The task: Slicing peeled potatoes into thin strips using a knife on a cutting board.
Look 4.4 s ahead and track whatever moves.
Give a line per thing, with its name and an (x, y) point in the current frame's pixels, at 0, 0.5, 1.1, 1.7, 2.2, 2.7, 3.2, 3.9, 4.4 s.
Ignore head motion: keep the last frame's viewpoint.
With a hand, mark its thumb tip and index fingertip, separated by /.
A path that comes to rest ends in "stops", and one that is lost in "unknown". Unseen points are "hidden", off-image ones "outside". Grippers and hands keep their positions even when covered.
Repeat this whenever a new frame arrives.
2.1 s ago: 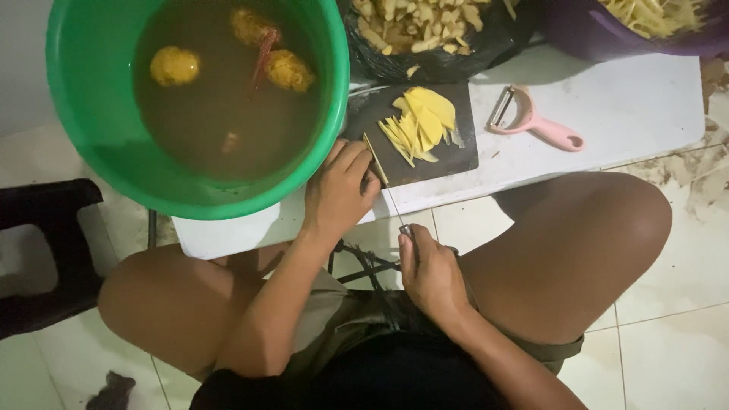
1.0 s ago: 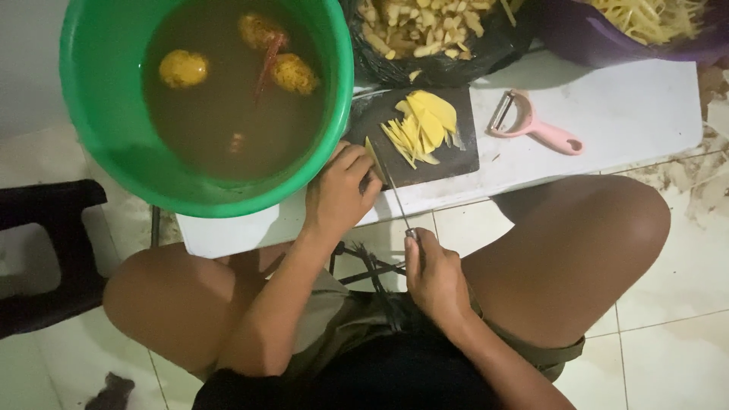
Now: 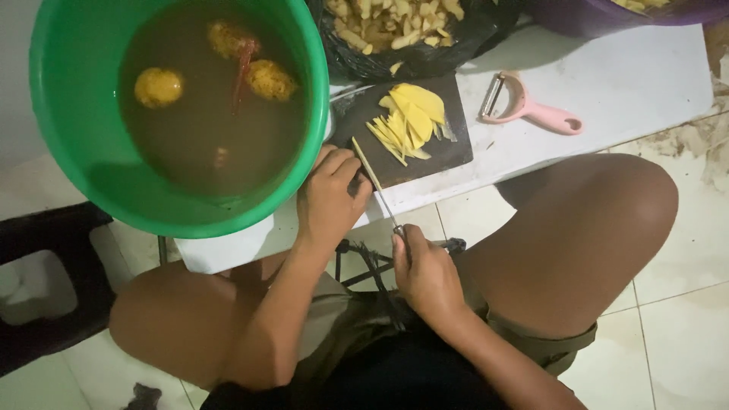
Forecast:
kitchen knife with dark handle: (385, 205) (401, 202) (387, 206) (386, 205) (397, 205) (386, 205) stops

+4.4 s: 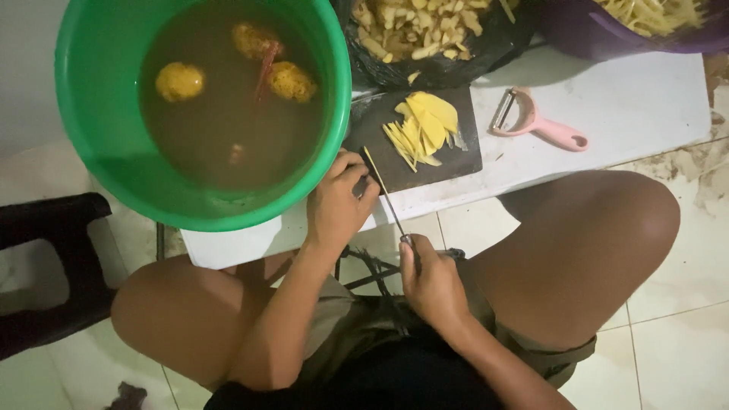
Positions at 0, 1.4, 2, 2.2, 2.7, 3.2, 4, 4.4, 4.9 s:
kitchen knife with dark handle: (393, 213) (401, 217) (432, 192) (426, 193) (427, 200) (438, 204) (433, 198) (409, 200) (484, 158)
small stack of potato slices: (375, 170) (375, 171) (404, 161) (393, 156) (400, 164) (407, 173) (398, 162) (398, 162) hidden
left hand: (369, 174)/(366, 171) (366, 171)/(366, 169) (397, 185)/(394, 165) (426, 199)/(404, 166) (420, 184)/(406, 150) (433, 220)/(425, 198) (350, 220)/(381, 175) (326, 220)/(368, 182) (406, 165)/(420, 153)
right hand: (403, 247)/(407, 239) (410, 255)/(413, 249) (442, 226)/(456, 210) (434, 227)/(446, 212) (435, 236)/(444, 222) (437, 233)/(450, 215) (451, 235)/(443, 225) (436, 234)/(429, 228) (511, 204)/(498, 192)

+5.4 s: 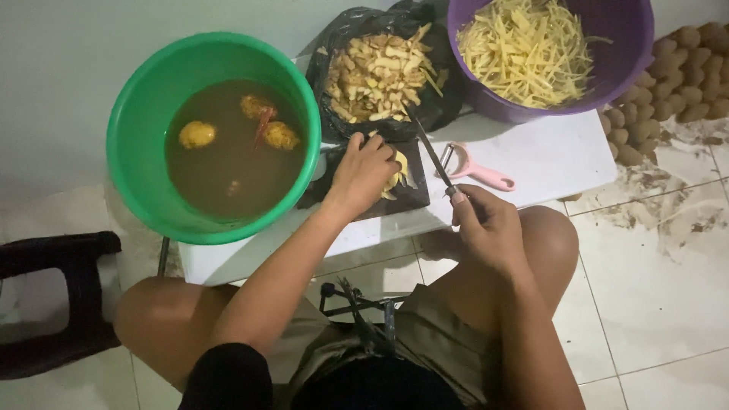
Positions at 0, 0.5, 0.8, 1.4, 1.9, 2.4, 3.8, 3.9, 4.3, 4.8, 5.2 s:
kitchen knife with dark handle: (436, 161) (439, 162) (439, 161) (435, 157) (435, 162) (434, 162) (384, 223) (383, 224) (374, 241) stops
small stack of potato slices: hidden hidden hidden hidden hidden (379, 165) (344, 209) (343, 209) (353, 211) stops
left hand: (381, 180)/(394, 171) (383, 170)/(388, 165) (388, 160)/(390, 161) (381, 158)/(386, 157) (376, 175)/(389, 164) (376, 179)/(392, 162) (341, 225)/(344, 218) (340, 221)/(342, 215) (351, 216)/(352, 209) stops
right hand: (459, 199)/(449, 194) (459, 193)/(450, 188) (461, 191)/(451, 187) (458, 188)/(447, 185) (456, 192)/(448, 188) (455, 192)/(446, 189) (397, 250)/(401, 242) (397, 251)/(400, 242) (382, 267)/(388, 262) (380, 269)/(387, 260) (376, 269)/(384, 258)

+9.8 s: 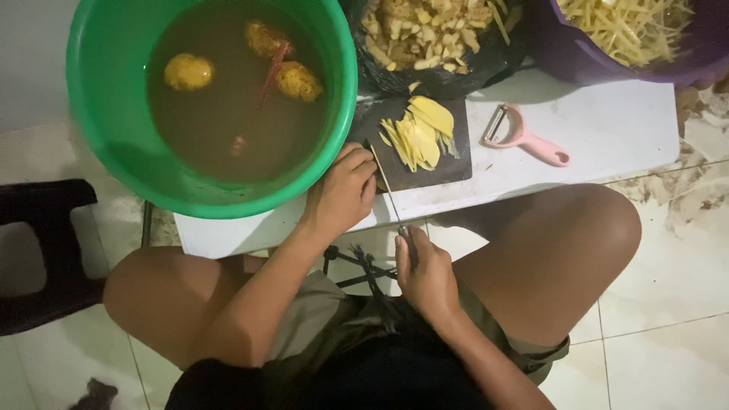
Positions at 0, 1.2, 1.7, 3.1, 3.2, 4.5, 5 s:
right hand: (400, 238)/(407, 229) (408, 245)/(408, 235) (408, 244)/(412, 233) (410, 249)/(413, 237) stops

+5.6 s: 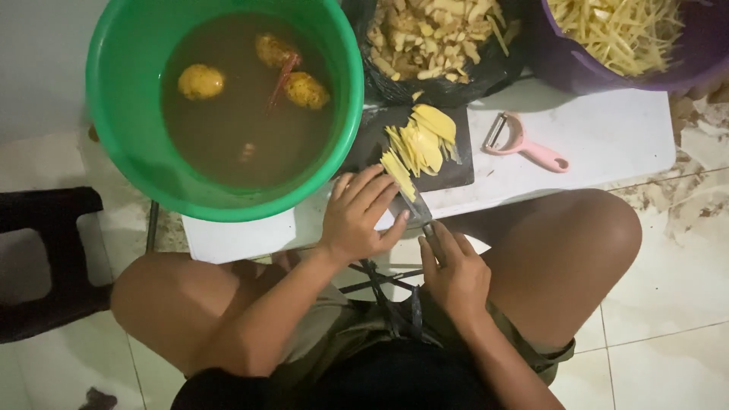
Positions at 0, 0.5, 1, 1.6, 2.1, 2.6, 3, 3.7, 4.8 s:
kitchen knife with dark handle: (418, 208) (413, 209) (400, 213) (451, 189) (513, 193) (500, 198) (448, 202) (408, 206) (398, 217)
small stack of potato slices: hidden hidden hidden hidden hidden (449, 133) (400, 177) (371, 173) (371, 174)
left hand: (409, 208)/(402, 185) (421, 212)/(405, 171) (386, 198)/(390, 153) (405, 180)/(408, 155) (437, 126)/(446, 127) (460, 132)/(457, 133) (401, 178)/(399, 166) (369, 169)/(356, 155) (371, 182)/(373, 175)
right hand: (424, 240)/(435, 224) (419, 242)/(427, 226) (420, 247)/(410, 247) (464, 236)/(450, 225) (518, 236)/(494, 225) (508, 239)/(486, 225) (461, 244)/(446, 239) (422, 241)/(421, 231) (410, 249)/(411, 238)

